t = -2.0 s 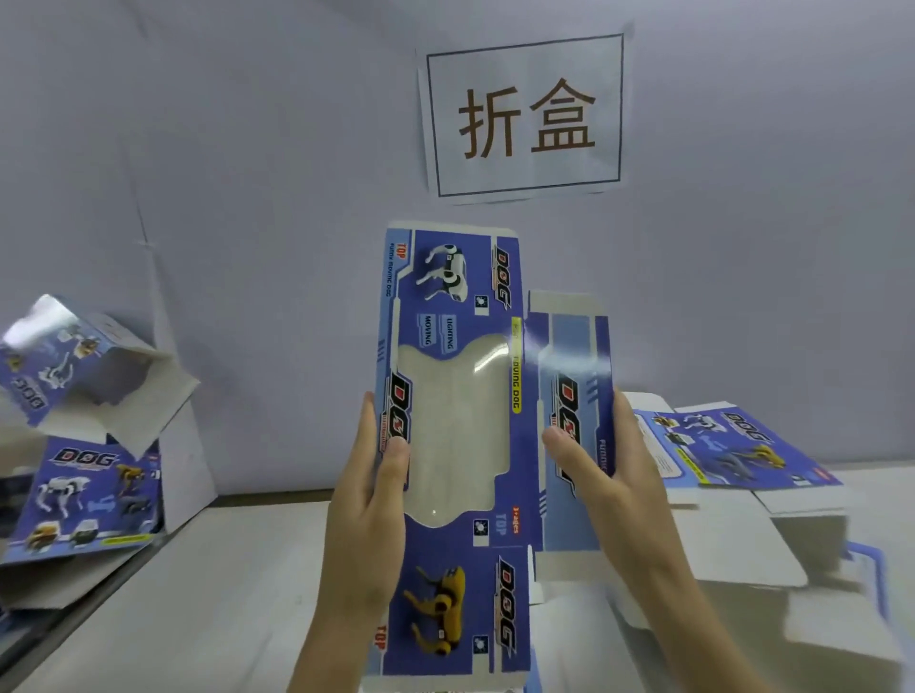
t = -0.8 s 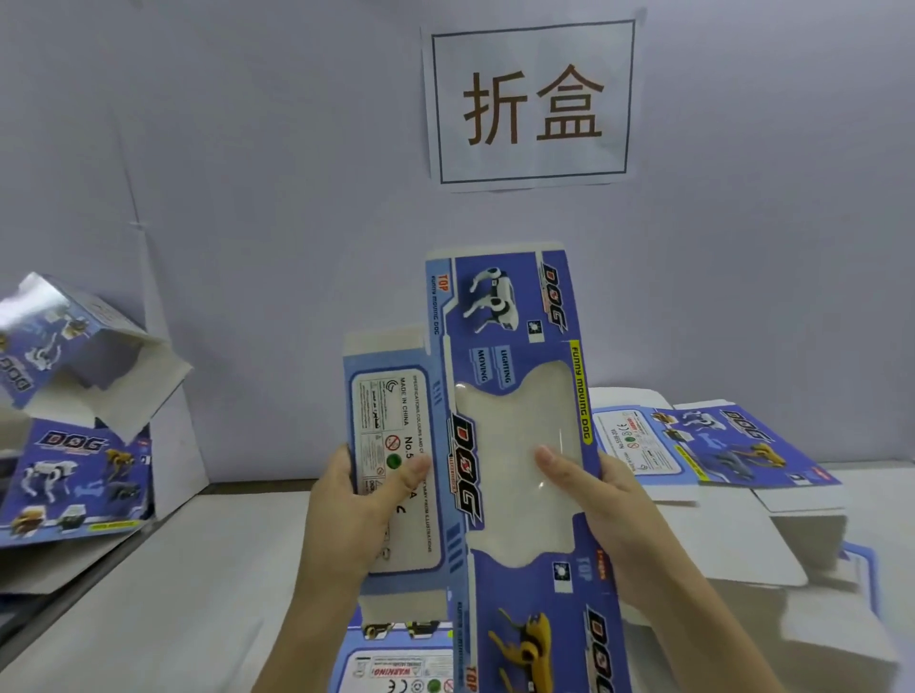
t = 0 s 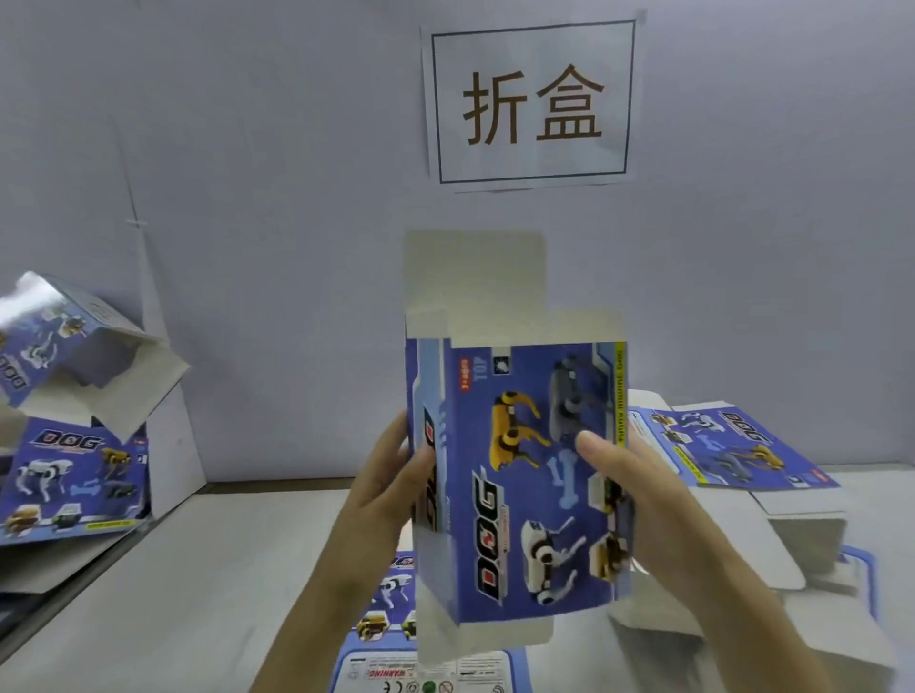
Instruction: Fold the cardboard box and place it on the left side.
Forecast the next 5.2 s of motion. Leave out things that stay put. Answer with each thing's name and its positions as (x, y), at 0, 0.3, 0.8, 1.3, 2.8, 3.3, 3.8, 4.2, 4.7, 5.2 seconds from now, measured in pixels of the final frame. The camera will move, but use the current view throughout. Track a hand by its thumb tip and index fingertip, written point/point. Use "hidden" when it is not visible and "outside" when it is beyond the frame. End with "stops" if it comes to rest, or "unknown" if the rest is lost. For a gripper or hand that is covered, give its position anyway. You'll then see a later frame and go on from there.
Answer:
blue robot dog cardboard box: (518, 472) (481, 499) (503, 508) (485, 507) (443, 472) (463, 479) (464, 478) (463, 481) (453, 487) (433, 469)
left hand: (427, 448)/(432, 402) (375, 424)/(442, 401) (444, 427)/(485, 429) (450, 487)/(454, 440) (512, 558)/(471, 395) (515, 572)/(495, 405) (515, 575)/(500, 407) (514, 580)/(494, 413) (538, 571)/(500, 411) (495, 542)/(457, 389)
right hand: (567, 452)/(540, 419) (517, 488)/(494, 412) (602, 400)/(513, 413) (539, 513)/(494, 453) (567, 436)/(536, 406) (661, 430)/(590, 419) (573, 440)/(566, 408) (625, 401)/(598, 408) (558, 432)/(533, 370) (519, 455)/(505, 380)

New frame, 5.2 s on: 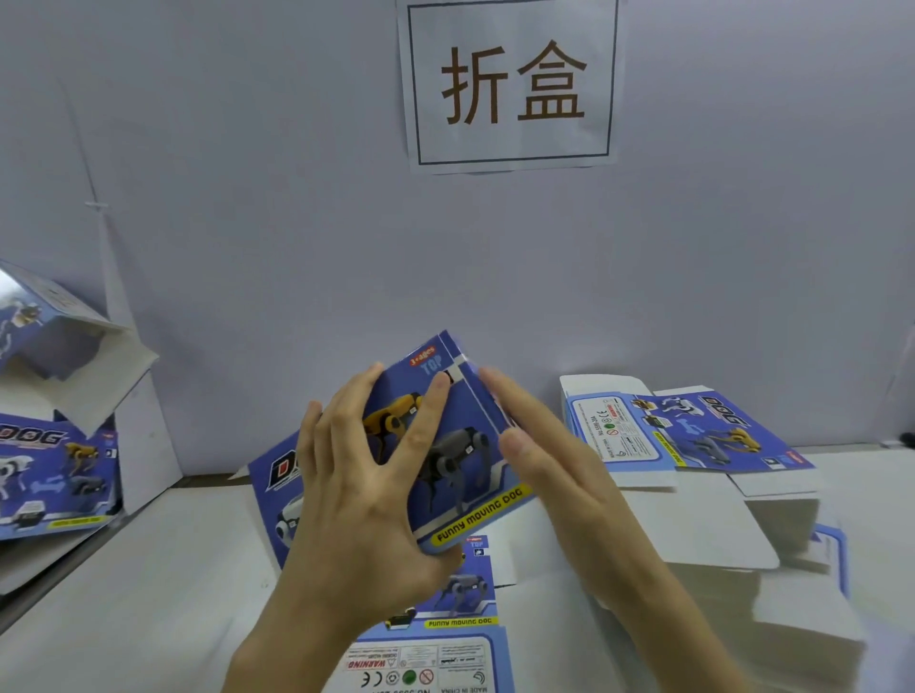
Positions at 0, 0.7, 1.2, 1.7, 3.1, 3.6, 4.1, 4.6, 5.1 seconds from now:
blue robot dog cardboard box: (407, 457) (418, 461) (483, 516) (487, 540) (483, 422) (502, 453) (494, 452) (501, 437) (469, 428)
left hand: (474, 531)/(433, 376) (498, 528)/(442, 376) (460, 467)/(371, 334) (420, 468)/(392, 371) (440, 435)/(395, 390) (440, 469)/(426, 422) (397, 464)/(410, 427) (388, 459)/(404, 423) (449, 493)/(452, 476)
right hand: (494, 441)/(482, 365) (491, 447)/(466, 384) (582, 416)/(562, 387) (563, 420)/(550, 382) (558, 420)/(539, 427) (577, 415)/(566, 408) (597, 416)/(571, 403) (598, 404)/(574, 406) (570, 405)/(597, 383)

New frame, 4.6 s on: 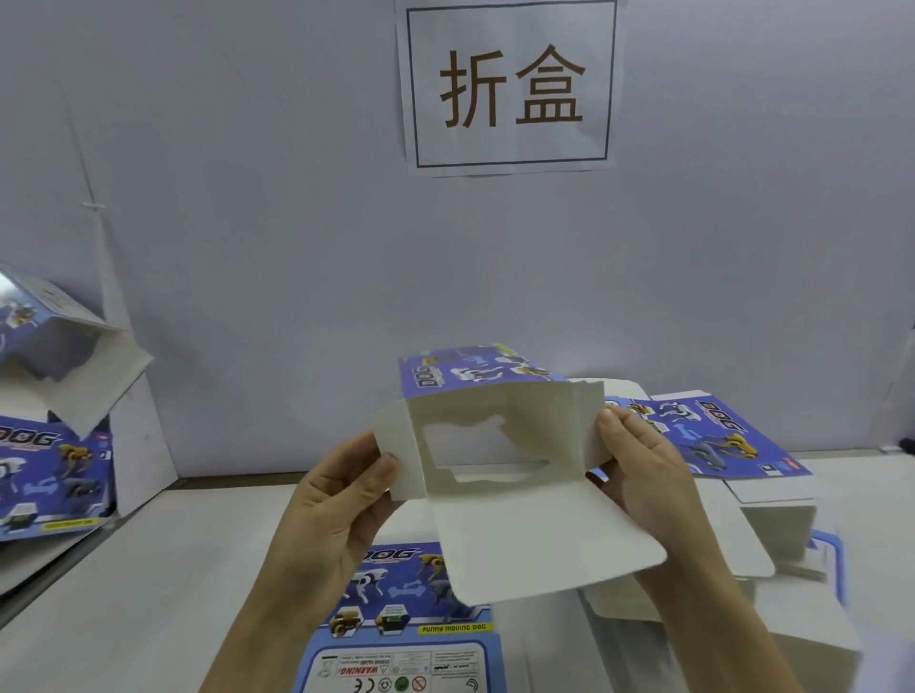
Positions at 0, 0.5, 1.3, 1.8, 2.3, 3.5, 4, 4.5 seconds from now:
blue robot dog cardboard box: (497, 440) (465, 432) (433, 390) (458, 372) (404, 468) outside hidden hidden
blue robot dog cardboard box: (405, 632) (405, 632) (405, 632) (405, 632) (405, 632) (405, 632) (400, 621) (395, 610)
left hand: (380, 464)/(397, 428) (442, 499)/(445, 481) (421, 481)/(432, 438) (437, 479)/(435, 437) (294, 579)/(277, 447) unknown
right hand: (592, 409)/(568, 411) (564, 411)/(591, 388) (444, 520)/(458, 512) (451, 513)/(463, 523) (588, 421)/(554, 437) unknown

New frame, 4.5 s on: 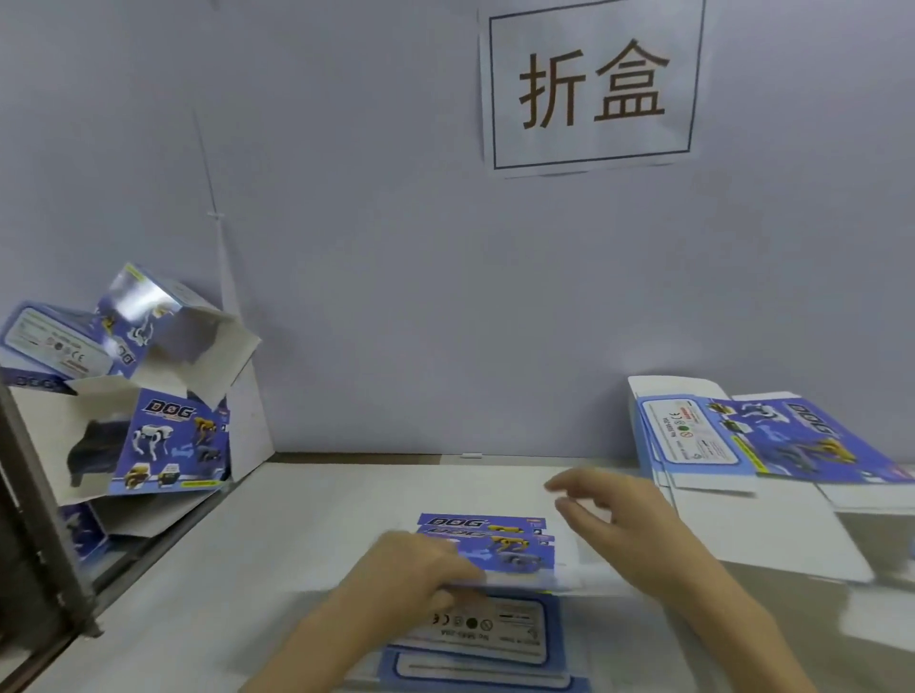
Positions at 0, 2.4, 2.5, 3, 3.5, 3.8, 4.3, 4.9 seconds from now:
blue robot dog cardboard box: (479, 579) (553, 454) (553, 462) (546, 474) (547, 473) (544, 464) (558, 435) (558, 479)
left hand: (487, 580)/(492, 563) (531, 425)/(496, 391) (534, 440)/(466, 389) (513, 457)/(465, 413) (508, 443)/(459, 407) (524, 470)/(490, 400) (602, 458)/(533, 379) (542, 504)/(500, 395)
right hand: (555, 498)/(539, 484) (573, 445)/(556, 417) (572, 437)/(560, 427) (607, 449)/(586, 436) (596, 441)/(581, 432) (598, 449)/(572, 412) (558, 440)/(593, 388) (610, 456)/(587, 404)

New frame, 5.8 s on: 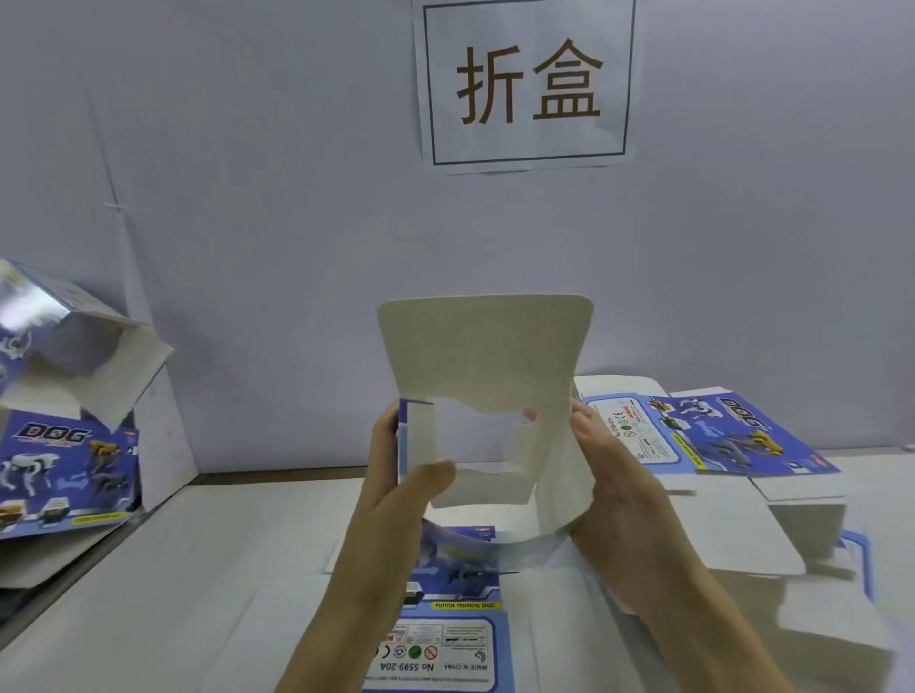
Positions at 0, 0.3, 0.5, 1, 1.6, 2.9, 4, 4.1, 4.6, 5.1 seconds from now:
blue robot dog cardboard box: (489, 464) (506, 467) (493, 474) (463, 485) (494, 469) (481, 454) (455, 478) (450, 478) (456, 475) (443, 468)
left hand: (464, 464)/(442, 394) (458, 450)/(443, 388) (439, 436)/(430, 392) (507, 466)/(464, 393) (485, 467)/(460, 389) (562, 531)/(438, 363) (540, 562)/(471, 379) (537, 558)/(461, 374) (541, 564)/(468, 375) (511, 581)/(440, 367)
right hand: (540, 412)/(529, 394) (563, 411)/(512, 408) (548, 410)/(511, 410) (566, 430)/(545, 434) (540, 448)/(523, 426) (565, 429)/(548, 450) (576, 481)/(544, 379) (581, 473)/(547, 378) (633, 393)/(607, 400) (594, 431)/(569, 392)

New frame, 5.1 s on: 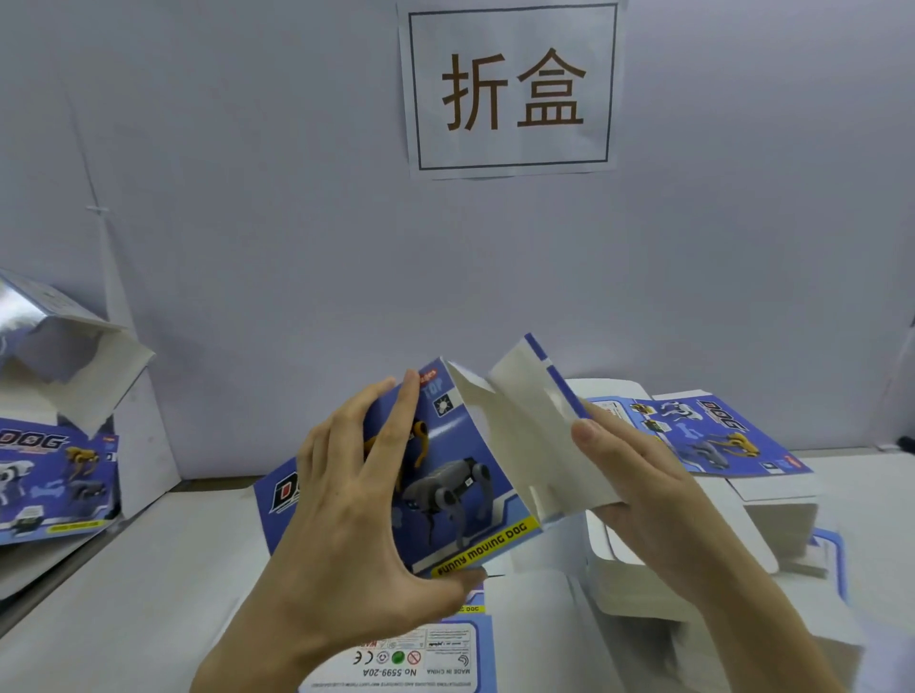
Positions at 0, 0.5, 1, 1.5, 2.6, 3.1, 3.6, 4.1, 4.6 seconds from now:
blue robot dog cardboard box: (422, 472) (411, 481) (408, 470) (478, 556) (484, 459) (468, 446) (482, 442) (492, 456) (452, 419)
left hand: (489, 584)/(420, 372) (503, 575)/(427, 379) (513, 555)/(417, 364) (410, 465)/(403, 410) (490, 534)/(402, 388) (434, 477)/(366, 375) (414, 448)/(393, 418) (388, 451)/(399, 425) (438, 499)/(452, 451)
right hand: (570, 434)/(545, 396) (505, 443)/(485, 379) (499, 474)/(490, 365) (542, 422)/(513, 397) (552, 455)/(537, 451) (539, 417)/(522, 420) (552, 424)/(549, 423) (581, 421)/(562, 425) (533, 428)/(548, 391)

